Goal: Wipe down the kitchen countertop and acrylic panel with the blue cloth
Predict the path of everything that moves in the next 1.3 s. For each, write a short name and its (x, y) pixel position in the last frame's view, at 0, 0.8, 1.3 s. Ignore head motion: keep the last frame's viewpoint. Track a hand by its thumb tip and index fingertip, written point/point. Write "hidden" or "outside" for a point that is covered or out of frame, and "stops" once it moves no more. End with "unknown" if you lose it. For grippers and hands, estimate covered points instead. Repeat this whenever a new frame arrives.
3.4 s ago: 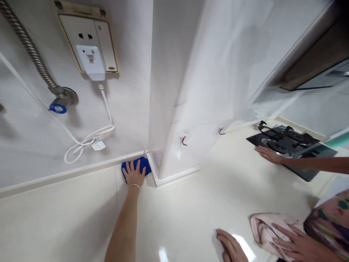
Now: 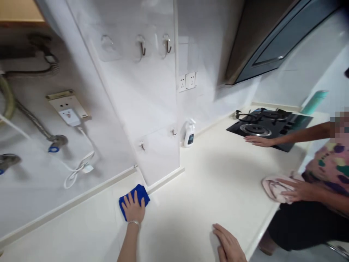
blue cloth: (134, 202) (152, 245) (153, 246)
left hand: (141, 199)/(134, 192) (160, 250)/(155, 234) (171, 245)/(165, 227)

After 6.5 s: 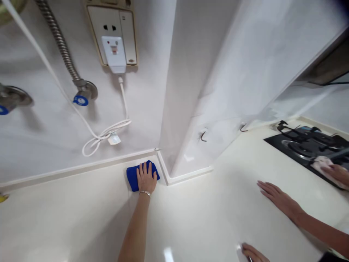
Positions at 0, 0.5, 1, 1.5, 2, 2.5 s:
blue cloth: (142, 175) (146, 165) (148, 181) (158, 217) (177, 247) (175, 238)
left hand: (154, 172)/(150, 163) (157, 163)/(156, 156) (159, 178)/(157, 168) (170, 215)/(170, 199) (194, 252)/(193, 233) (198, 256)/(198, 234)

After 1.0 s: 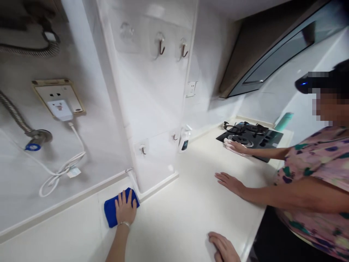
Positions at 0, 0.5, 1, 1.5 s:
blue cloth: (121, 207) (133, 241) outside (152, 258)
left hand: (133, 200)/(130, 191) (144, 235)/(143, 218) outside/(166, 244) outside/(171, 244)

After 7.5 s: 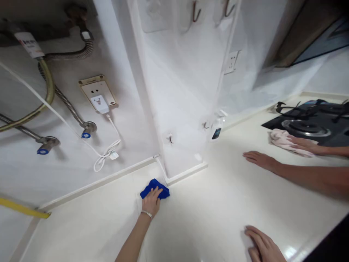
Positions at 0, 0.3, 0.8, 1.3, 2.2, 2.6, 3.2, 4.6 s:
blue cloth: (155, 191) (195, 234) (213, 238) outside outside outside outside outside
left hand: (155, 200)/(161, 190) (195, 251)/(204, 232) (203, 242)/(198, 235) outside/(185, 253) outside outside outside outside
right hand: (251, 248)/(243, 233) (253, 247)/(243, 232) (230, 233)/(223, 222) (213, 256)/(208, 253) outside/(192, 259) outside outside unknown

